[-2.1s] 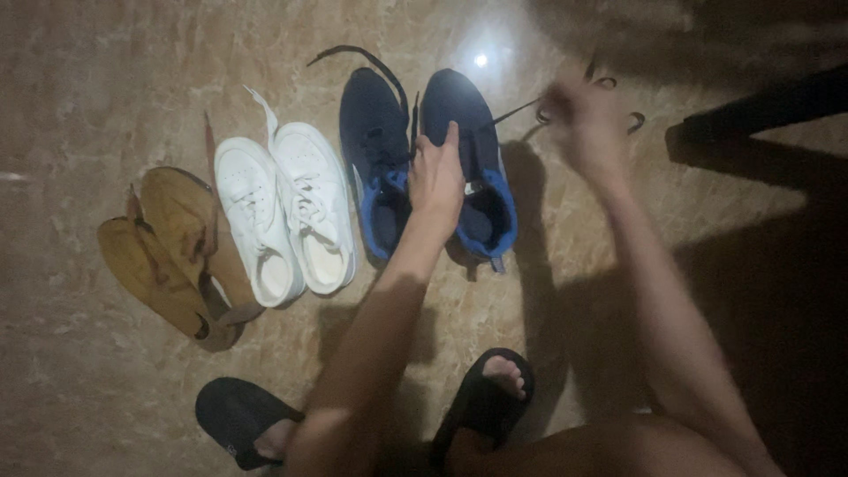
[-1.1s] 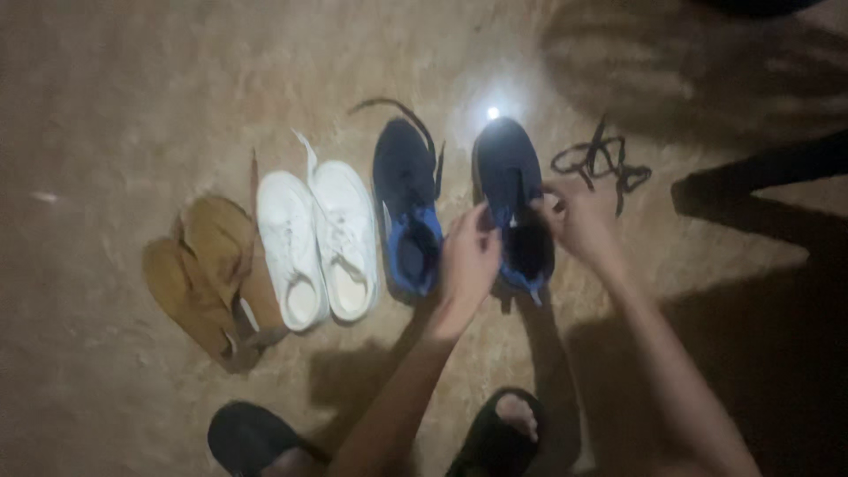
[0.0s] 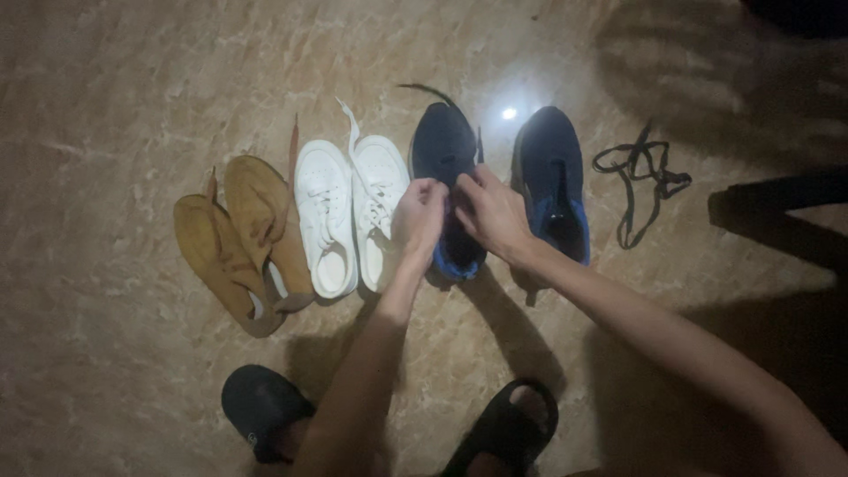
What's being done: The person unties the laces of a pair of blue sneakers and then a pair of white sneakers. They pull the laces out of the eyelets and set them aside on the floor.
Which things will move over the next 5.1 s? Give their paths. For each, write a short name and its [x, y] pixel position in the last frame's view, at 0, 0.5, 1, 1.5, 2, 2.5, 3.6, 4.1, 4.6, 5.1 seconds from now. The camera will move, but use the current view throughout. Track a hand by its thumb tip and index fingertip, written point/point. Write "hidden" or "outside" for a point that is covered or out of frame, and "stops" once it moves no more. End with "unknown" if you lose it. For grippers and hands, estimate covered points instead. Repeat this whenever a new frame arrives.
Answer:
black shoelace: [450, 166] [395, 177] [401, 190] [401, 190] [453, 188] [473, 174] [473, 169] [476, 166] [502, 138] [486, 160]
left hand: [438, 188]/[436, 189] [343, 161]/[311, 148] [438, 223]/[411, 198] [454, 215]/[438, 189] [455, 216]/[444, 186] [455, 212]/[443, 189] [456, 215]/[443, 186] [454, 213]/[444, 184] [455, 210]/[457, 184] [468, 200]/[459, 194]
right hand: [459, 207]/[462, 188] [461, 197]/[466, 187] [465, 198]/[467, 187] [486, 180]/[477, 166] [475, 202]/[469, 198] [507, 183]/[497, 152] [477, 204]/[477, 196] [493, 189]/[484, 182] [518, 145]/[521, 137] [484, 205]/[489, 182]

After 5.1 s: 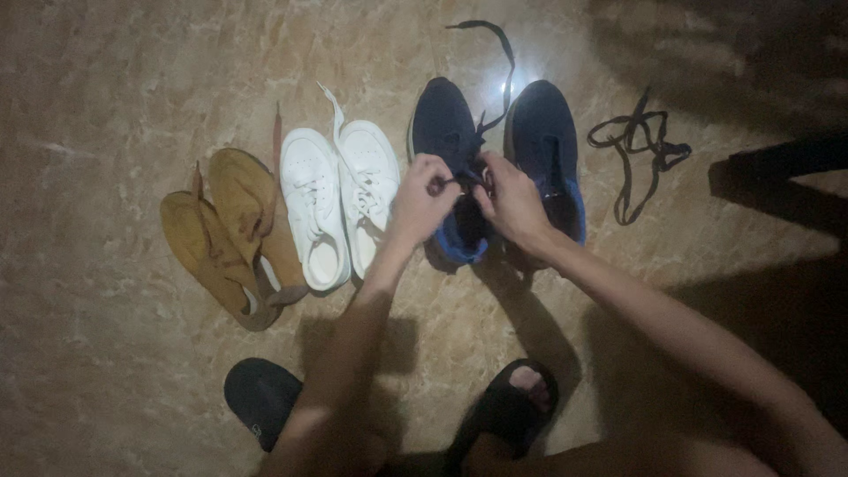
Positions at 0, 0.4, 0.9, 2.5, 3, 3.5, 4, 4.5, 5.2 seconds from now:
navy and blue sneaker: [448, 170] [448, 172] [431, 174] stops
black shoelace: [637, 146] [637, 146] [623, 146] [729, 45] [732, 99] [646, 105] [596, 181] [644, 119] [605, 116]
left hand: [458, 185]/[449, 180] [463, 182]/[459, 180] [544, 208]/[541, 198] [706, 110]/[751, 34] [625, 204]/[632, 207] [596, 196]/[612, 197] [596, 179]/[611, 188] [622, 213]/[604, 184] [562, 220]/[541, 163]
right hand: [475, 190]/[479, 166] [471, 190]/[481, 171] [610, 203]/[618, 200] unknown

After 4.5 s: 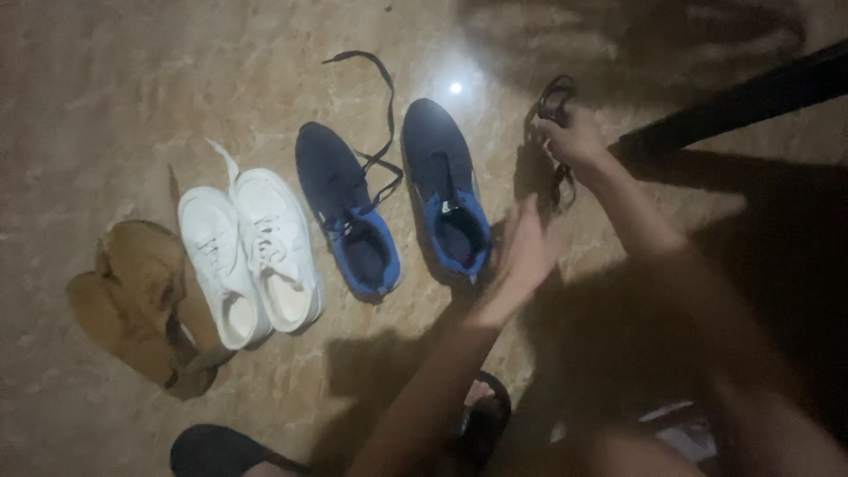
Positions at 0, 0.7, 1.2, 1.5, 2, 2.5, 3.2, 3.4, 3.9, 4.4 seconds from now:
navy and blue sneaker: [445, 189] [441, 186] [457, 150] [459, 147] [469, 143] [470, 141] [468, 150] [471, 160] stops
black shoelace: [556, 119] [518, 124] [505, 110] [505, 108] [511, 115] [511, 97] [503, 118] [500, 126] stops
black shoelace: [378, 159] [378, 159] [378, 159] [378, 159] [378, 159] [378, 159] [378, 159] [381, 178] [377, 188] [370, 202]
left hand: [551, 216]/[529, 190] [491, 234]/[459, 183] [507, 206]/[493, 138] [514, 211]/[489, 149] [502, 231]/[501, 183] [502, 232]/[498, 181] [491, 249]/[479, 210] [386, 260]/[373, 236] [365, 246]/[355, 235] [328, 225]/[329, 215]
right hand: [543, 126]/[543, 124] [510, 130]/[515, 113] [501, 128]/[512, 93] [507, 137]/[528, 98] [518, 166]/[520, 146] [506, 115]/[532, 76] [470, 100]/[469, 79] [382, 197]/[377, 183] [389, 233]/[387, 209] [379, 235]/[375, 211]

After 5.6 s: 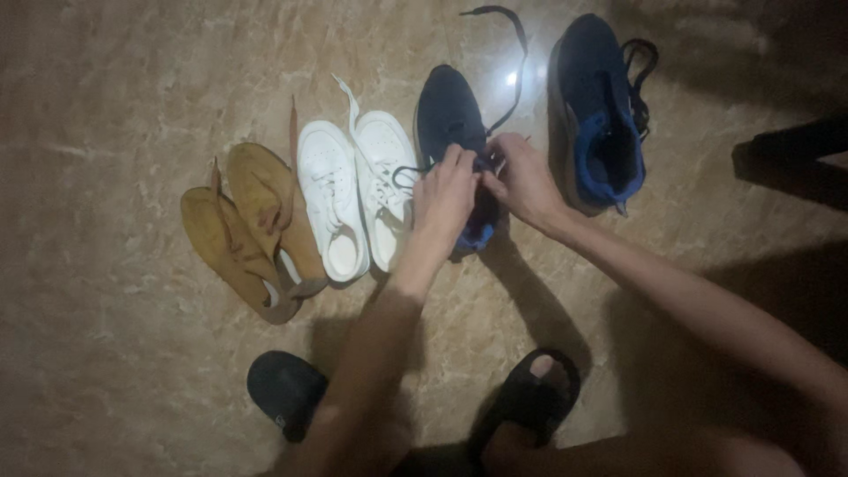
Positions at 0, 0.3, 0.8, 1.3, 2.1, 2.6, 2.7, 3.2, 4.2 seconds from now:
black shoelace: [466, 152] [459, 152] [422, 169] [451, 151] [478, 130] [465, 141] [461, 137] [494, 121] [468, 124]
left hand: [471, 174]/[468, 160] [443, 178]/[442, 173] [418, 180]/[397, 145] [444, 181]/[426, 155] [446, 184]/[432, 160] [441, 191]/[433, 165] [445, 188]/[434, 162] [447, 188]/[439, 151] [433, 147]/[429, 141]
right hand: [486, 174]/[491, 154] [489, 173]/[492, 152] [477, 169]/[486, 144] [463, 158]/[463, 147] [493, 109]/[490, 114] [458, 173]/[454, 165] [462, 161]/[458, 154] [588, 64]/[583, 53] [480, 165]/[484, 144]

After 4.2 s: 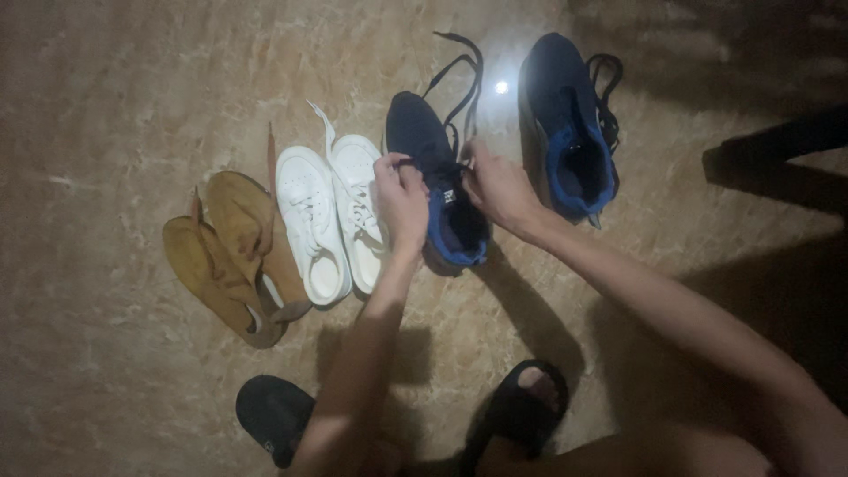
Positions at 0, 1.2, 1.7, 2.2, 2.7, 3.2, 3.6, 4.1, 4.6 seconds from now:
black shoelace: [453, 133] [451, 119] [462, 112] [453, 111] [451, 127] [408, 141] [402, 162] [417, 150] [428, 144]
white sneaker: [360, 211] [360, 211] [369, 198] [258, 220] [266, 223] stops
white sneaker: [313, 225] [313, 225] [313, 225] [206, 242] [215, 244] stops
tan suede shoe: [256, 242] [256, 242] [256, 242] [165, 274] stops
tan suede shoe: [216, 280] [216, 280] [216, 280] [140, 316] stops
left hand: [416, 158]/[413, 153] [443, 204]/[424, 159] [404, 214]/[398, 189] [292, 223]/[287, 199] [443, 158]/[448, 163] [375, 117]/[389, 144] [378, 171]/[355, 152] [448, 181]/[428, 160] [440, 161]/[433, 159]
right hand: [465, 175]/[468, 153] [456, 121]/[455, 142] [462, 94]/[456, 105] [459, 88]/[451, 102] [460, 112]/[457, 109] [459, 166]/[468, 158] [453, 163]/[453, 150] [462, 158]/[462, 160] [466, 156]/[465, 160]

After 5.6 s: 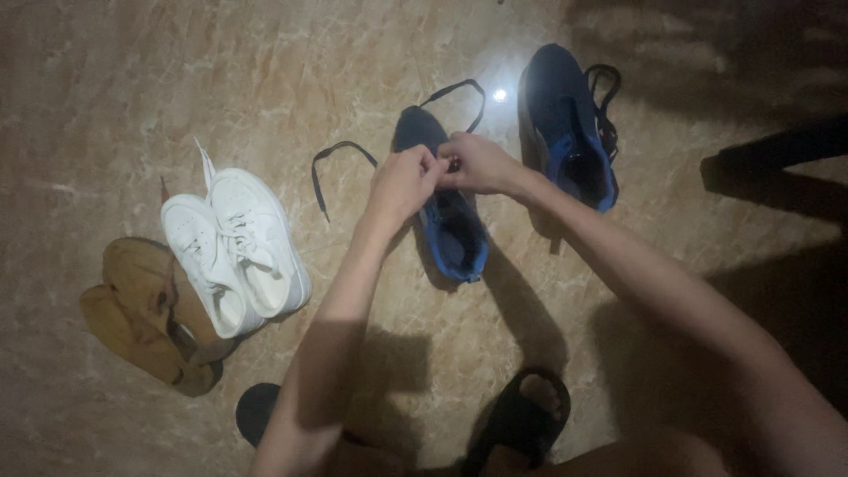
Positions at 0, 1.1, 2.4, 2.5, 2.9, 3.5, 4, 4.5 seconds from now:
navy and blue sneaker: [439, 192] [435, 189] [447, 177] [443, 176] [438, 177] stops
black shoelace: [435, 156] [440, 151] [484, 121] [485, 111] [481, 103] [477, 119] [472, 136] [448, 146]
left hand: [443, 163]/[431, 171] [443, 154]/[426, 171] [429, 194]/[412, 155] [429, 194]/[411, 156] [432, 199]/[429, 153] [434, 171]/[426, 158] [456, 159]/[448, 154] [362, 136]/[381, 134]
right hand: [435, 179]/[449, 167] [451, 161]/[450, 154] [498, 60]/[496, 78] [541, 28]/[540, 42] [509, 34]/[506, 31] [451, 205]/[462, 165] [466, 182]/[473, 168] [468, 179]/[475, 177]

